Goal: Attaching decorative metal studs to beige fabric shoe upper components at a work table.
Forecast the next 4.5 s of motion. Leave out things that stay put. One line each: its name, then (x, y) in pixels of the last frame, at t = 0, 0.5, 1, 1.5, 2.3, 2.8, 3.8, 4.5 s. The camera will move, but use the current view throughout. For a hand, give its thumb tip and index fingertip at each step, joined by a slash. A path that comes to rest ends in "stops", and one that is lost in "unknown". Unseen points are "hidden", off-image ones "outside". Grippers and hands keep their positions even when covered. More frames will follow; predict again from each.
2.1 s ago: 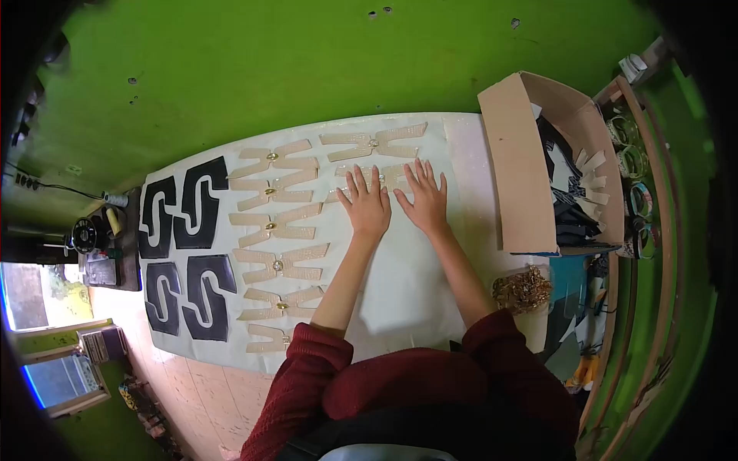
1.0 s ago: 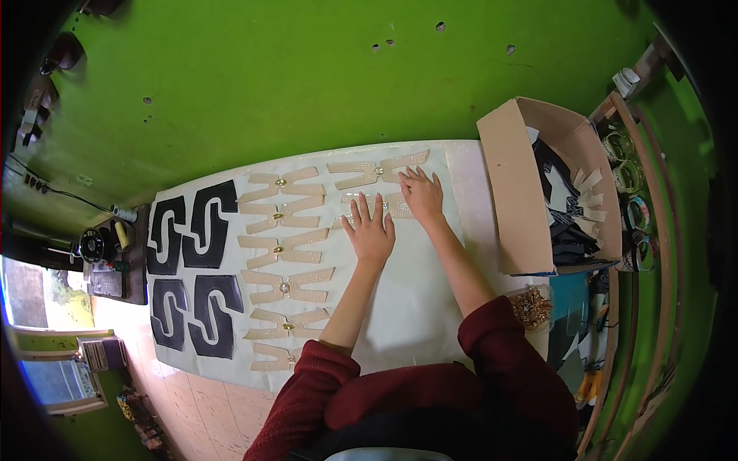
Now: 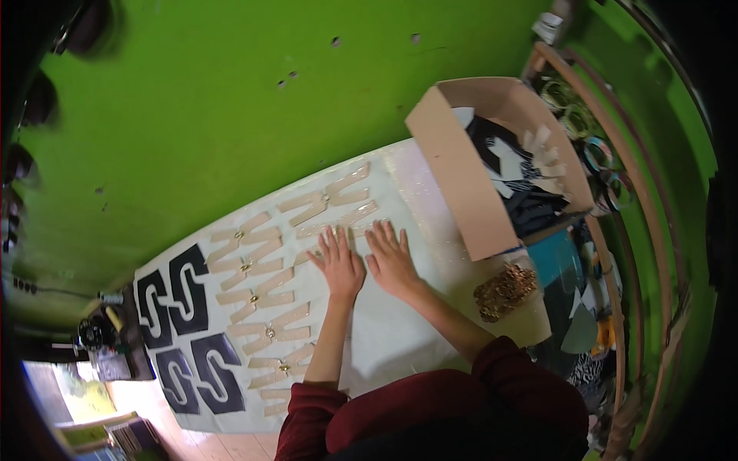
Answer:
beige H-shaped glossy shoe upper: hidden hidden (575, 186) (545, 165) (535, 162) (572, 160) (529, 161) (534, 174)
beige H-shaped shoe upper: (544, 159) (544, 159) (544, 159) (544, 159) (529, 144) (557, 162) (516, 171) (516, 195)
left hand: (352, 253)/(340, 228) (379, 290)/(365, 262) (464, 274)/(470, 234) (527, 199)/(522, 177) (519, 210)/(514, 196) (512, 202)/(507, 195) (529, 182)/(508, 152) (513, 184)/(523, 163)
right hand: (370, 256)/(371, 230) (399, 304)/(394, 276) (474, 287)/(476, 253) (536, 183)/(529, 178) (522, 179)/(521, 167) (577, 129)/(575, 125) (563, 144)/(562, 126) (549, 200)/(552, 151)

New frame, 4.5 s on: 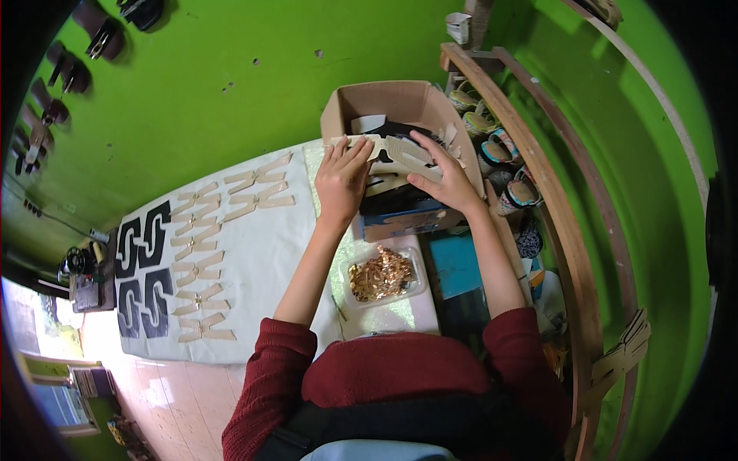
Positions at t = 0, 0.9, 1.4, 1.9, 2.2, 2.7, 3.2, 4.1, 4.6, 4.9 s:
beige H-shaped glossy shoe upper: (382, 152) (283, 302) stops
beige H-shaped shoe upper: (390, 180) (411, 172) stops
left hand: (367, 163)/(371, 143) (285, 324)/(281, 305) (293, 317)/(289, 296) (354, 310)/(359, 292) (357, 307)/(363, 293) (353, 310)/(364, 295) (346, 314)/(363, 297) (380, 301)/(378, 295) (383, 288)/(379, 285) (370, 271)/(367, 271)
right hand: (408, 180)/(415, 134) (321, 308)/(303, 299) (331, 315)/(326, 300) (383, 282)/(379, 274) (369, 264)/(366, 260) (365, 263)/(364, 260) (376, 277)/(373, 276) (377, 270)/(367, 250) (398, 268)/(399, 236) (397, 275)/(387, 263)

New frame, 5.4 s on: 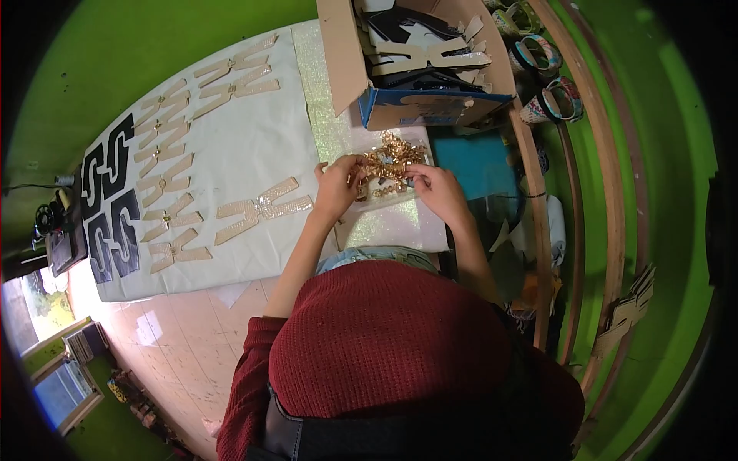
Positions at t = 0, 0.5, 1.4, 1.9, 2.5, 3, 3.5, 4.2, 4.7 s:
clear plastic tray of gold ornaments: (389, 168) (387, 171) (383, 176) (374, 176) (380, 174) stops
gold metal stud: hidden hidden hidden hidden hidden (404, 148) (411, 150) (341, 192) (281, 212)
left hand: (361, 176)/(362, 163) (347, 189)/(344, 171) (358, 201)/(367, 179) (362, 196)/(357, 188) (362, 195)/(357, 188) (360, 196)/(357, 189) (361, 194)/(359, 187) (336, 198)/(338, 187) (275, 219)/(273, 210)
right hand: (416, 179)/(408, 168) (425, 168)/(432, 140) (421, 157)/(415, 152) (393, 157)/(386, 154) (387, 164)/(382, 154) (407, 151)/(409, 148) (411, 155)/(413, 152) (346, 203)/(344, 187) (289, 211)/(286, 196)

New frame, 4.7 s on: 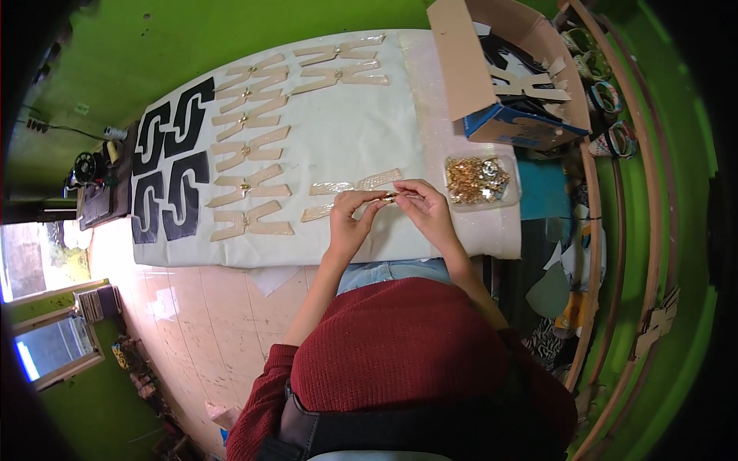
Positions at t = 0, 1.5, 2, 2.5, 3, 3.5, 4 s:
gold metal stud: (390, 197) (362, 204) (362, 201) stops
left hand: (381, 203)/(381, 193) (359, 212)/(360, 190) (358, 211)/(359, 191) (360, 213)/(360, 191) (357, 204)/(358, 191) stops
right hand: (399, 197)/(398, 183) (368, 205)/(367, 200) (370, 203)/(367, 196) (370, 202)/(367, 199) (370, 200)/(368, 193) (371, 200)/(368, 196) (372, 193)/(363, 176)

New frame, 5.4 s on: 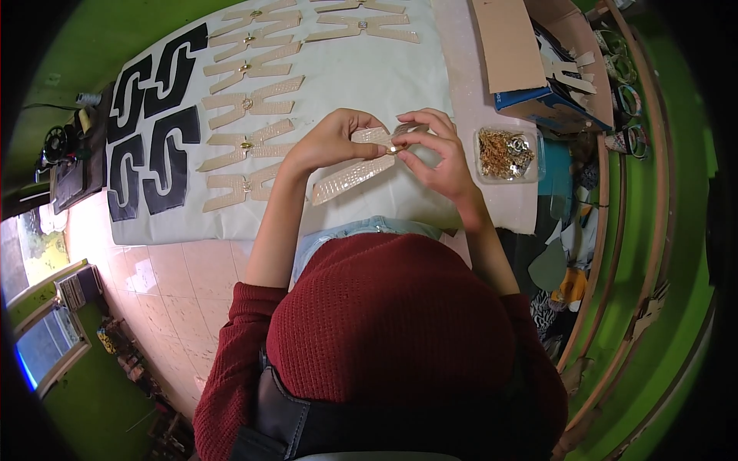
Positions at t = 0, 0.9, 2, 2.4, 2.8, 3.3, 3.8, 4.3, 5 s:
beige H-shaped glossy shoe upper: (384, 151) (408, 161) (397, 159) (392, 153) (397, 148) (388, 151) (378, 147) (374, 154) (373, 157)
gold metal stud: (392, 150) (429, 158) (410, 167) (407, 163) (400, 146) (386, 153) (379, 146) (379, 158) (384, 153)
left hand: (384, 154)/(387, 143) (405, 171)/(410, 145) (397, 166)/(394, 145) (378, 166)/(376, 154) (375, 150)/(382, 144) (379, 166)/(377, 146) (378, 157)/(374, 144) (377, 172)/(373, 154) (376, 173)/(385, 152)
right hand: (400, 157)/(397, 143) (422, 174)/(421, 152) (419, 175)/(414, 158) (407, 165)/(414, 137) (394, 155)/(408, 142) (390, 168)/(401, 147) (386, 154)/(388, 142) (384, 162)/(385, 148) (388, 164)/(386, 150)

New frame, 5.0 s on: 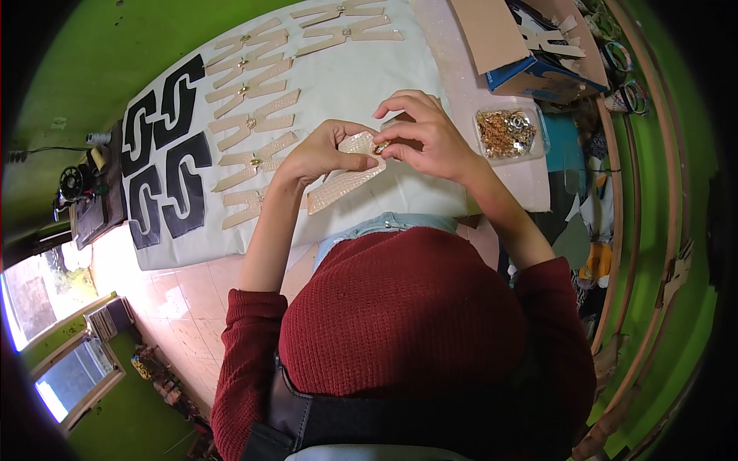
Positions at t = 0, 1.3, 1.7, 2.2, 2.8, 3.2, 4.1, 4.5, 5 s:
beige H-shaped glossy shoe upper: (371, 153) (378, 150) (381, 146) (382, 114) (371, 94) (374, 106) (381, 111) (379, 110) (378, 117)
gold metal stud: (381, 148) (379, 151) (381, 147) (380, 136) (379, 121) (378, 112) (380, 115) (382, 116) (382, 123)
left hand: (376, 169)/(382, 148) (377, 163)/(374, 150) (376, 154)/(371, 147) (370, 129)/(371, 131) (362, 95)/(371, 92) (365, 103)/(364, 98) (370, 117)/(371, 115) (373, 119)/(371, 113) (367, 117)/(369, 116)
right hand: (386, 158)/(381, 145) (386, 162)/(382, 143) (389, 159)/(388, 142) (396, 133)/(397, 121) (393, 114)/(385, 97) (389, 110)/(386, 84) (385, 115)/(384, 104) (381, 127)/(385, 103) (390, 129)/(384, 109)

